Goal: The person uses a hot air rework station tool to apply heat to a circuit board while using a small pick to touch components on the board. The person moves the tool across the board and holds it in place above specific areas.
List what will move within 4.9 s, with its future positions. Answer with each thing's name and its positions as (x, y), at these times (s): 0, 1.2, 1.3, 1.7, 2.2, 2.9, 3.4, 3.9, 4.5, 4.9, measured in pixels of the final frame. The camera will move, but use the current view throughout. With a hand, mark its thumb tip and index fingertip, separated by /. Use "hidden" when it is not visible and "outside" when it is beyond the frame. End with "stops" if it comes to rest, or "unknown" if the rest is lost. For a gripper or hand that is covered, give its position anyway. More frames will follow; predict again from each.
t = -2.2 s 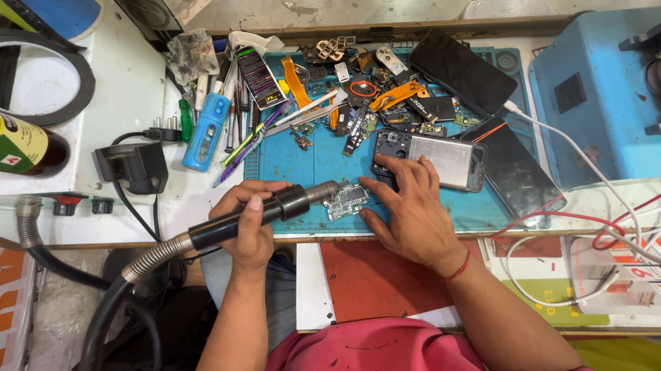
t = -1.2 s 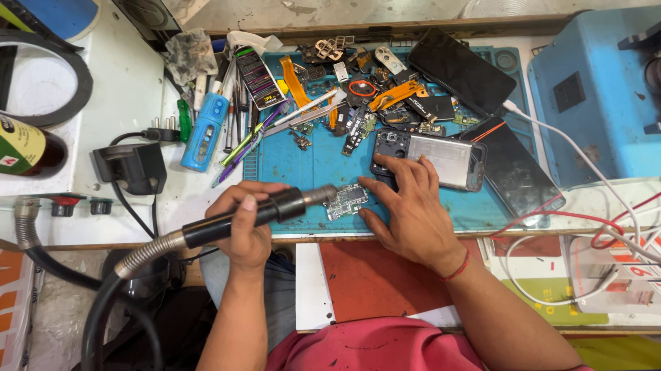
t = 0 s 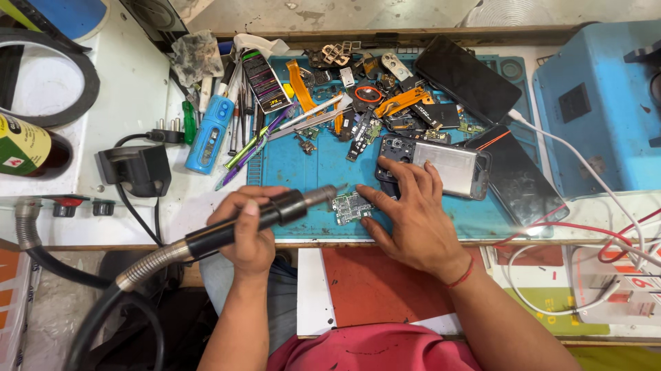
black hot air gun handpiece: (261, 216) (265, 229) (251, 220) (265, 221) (258, 218) (261, 219) (266, 220) (274, 226) (268, 217) (279, 226)
left hand: (251, 206)/(265, 206) (256, 218)/(267, 218) (233, 208)/(249, 209) (257, 212)/(268, 211) (244, 206)/(260, 208) (247, 207)/(265, 208) (257, 208)/(271, 210) (268, 218)/(278, 215) (259, 206)/(274, 205) (276, 219)/(286, 214)
right hand: (365, 223)/(360, 188) (363, 224)/(361, 188) (363, 224)/(361, 188) (364, 223)/(362, 187) (364, 224)/(361, 189) (375, 216)/(362, 189) stops

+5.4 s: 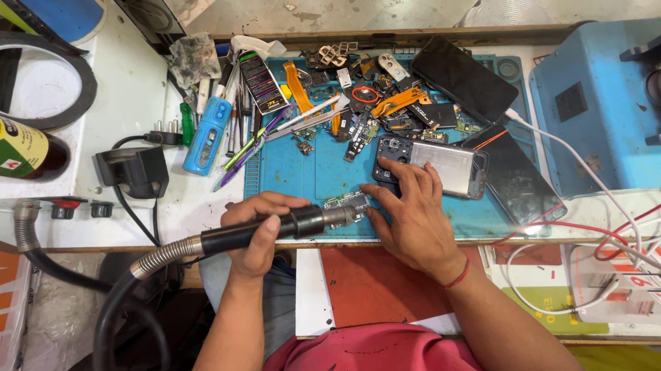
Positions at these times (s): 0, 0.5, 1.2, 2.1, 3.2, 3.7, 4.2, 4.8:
black hot air gun handpiece: (278, 227) (276, 224) (268, 215) (268, 228) (256, 220) (265, 226) (263, 226) (255, 226)
left hand: (275, 218)/(284, 215) (277, 217)/(285, 211) (262, 206)/(273, 204) (260, 216)/(273, 215) (240, 209)/(256, 211) (255, 216)/(268, 216) (254, 215)/(266, 217) (239, 211)/(259, 213)
right hand: (370, 213)/(365, 187) (370, 212)/(365, 186) (370, 212)/(365, 186) (367, 216)/(362, 182) (364, 221)/(361, 186) (366, 222)/(358, 188) (368, 218)/(360, 186) (354, 223)/(359, 182)

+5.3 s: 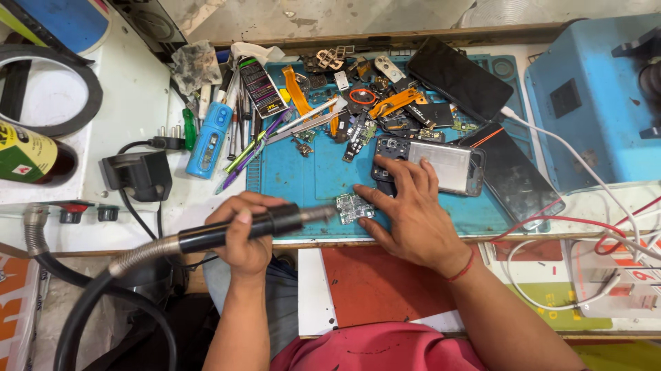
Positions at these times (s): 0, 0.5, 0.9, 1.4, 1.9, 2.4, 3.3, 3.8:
left hand: (242, 214)/(258, 217) (255, 215)/(268, 216) (251, 213)/(264, 217) (241, 213)/(257, 215) (237, 208)/(252, 210) (247, 213)/(261, 212) (257, 222)/(269, 220) (250, 222)/(266, 219)

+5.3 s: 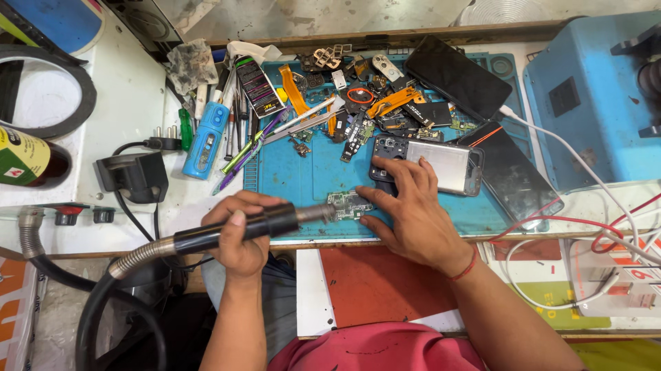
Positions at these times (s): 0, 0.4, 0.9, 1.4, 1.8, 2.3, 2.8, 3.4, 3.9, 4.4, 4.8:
black hot air gun handpiece: (253, 226) (272, 231) (270, 229) (272, 230) (262, 216) (263, 221) (265, 219) (275, 229) (275, 230) (274, 227) (267, 220)
left hand: (238, 215)/(258, 214) (267, 223)/(277, 220) (263, 219)/(275, 218) (267, 220)/(278, 220) (251, 206)/(265, 205) (252, 210)/(268, 210) (257, 211)/(269, 208) (270, 222)/(279, 217) (269, 222)/(280, 218) (269, 221)/(280, 216) (260, 209)/(274, 211)

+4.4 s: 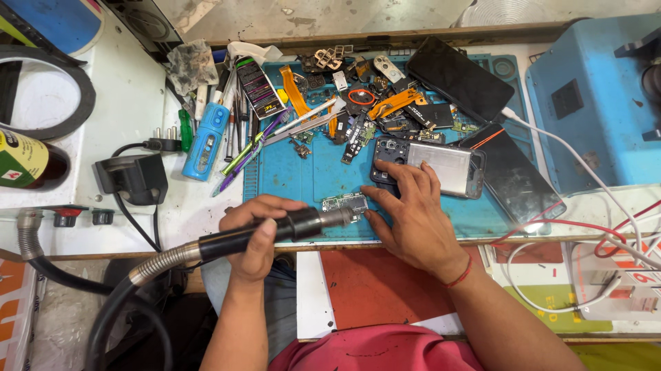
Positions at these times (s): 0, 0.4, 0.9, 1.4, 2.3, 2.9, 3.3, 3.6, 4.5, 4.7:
black hot air gun handpiece: (276, 230) (268, 222) (272, 225) (272, 227) (276, 228) (264, 217) (265, 228) (265, 228) (266, 224) (261, 218)
left hand: (270, 223)/(281, 218) (261, 212)/(275, 213) (265, 214)/(278, 214) (265, 218)/(279, 214) (271, 218)/(282, 216) (251, 207)/(266, 209) (256, 219)/(270, 218) (256, 219)/(270, 218) (257, 213)/(270, 216) (246, 208)/(264, 210)

